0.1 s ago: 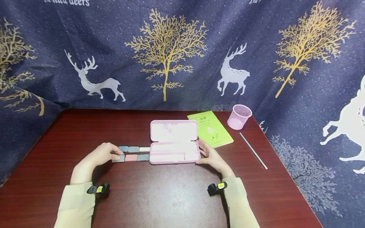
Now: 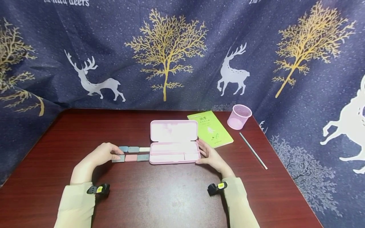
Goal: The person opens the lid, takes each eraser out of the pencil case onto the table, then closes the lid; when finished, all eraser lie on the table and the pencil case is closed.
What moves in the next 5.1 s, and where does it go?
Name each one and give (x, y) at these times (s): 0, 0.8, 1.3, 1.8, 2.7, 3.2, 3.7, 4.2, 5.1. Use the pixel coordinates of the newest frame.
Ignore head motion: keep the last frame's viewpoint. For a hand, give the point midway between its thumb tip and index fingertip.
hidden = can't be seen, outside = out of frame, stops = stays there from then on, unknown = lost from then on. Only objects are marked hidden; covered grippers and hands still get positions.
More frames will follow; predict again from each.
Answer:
pink pencil case: (174, 144) (174, 144) (174, 144) (174, 144) (174, 144) (174, 144) (174, 144) (175, 147) (175, 151)
left hand: (120, 158) (120, 157) (120, 155) (125, 150) (143, 129) (149, 126) (151, 127) (155, 134) (155, 147)

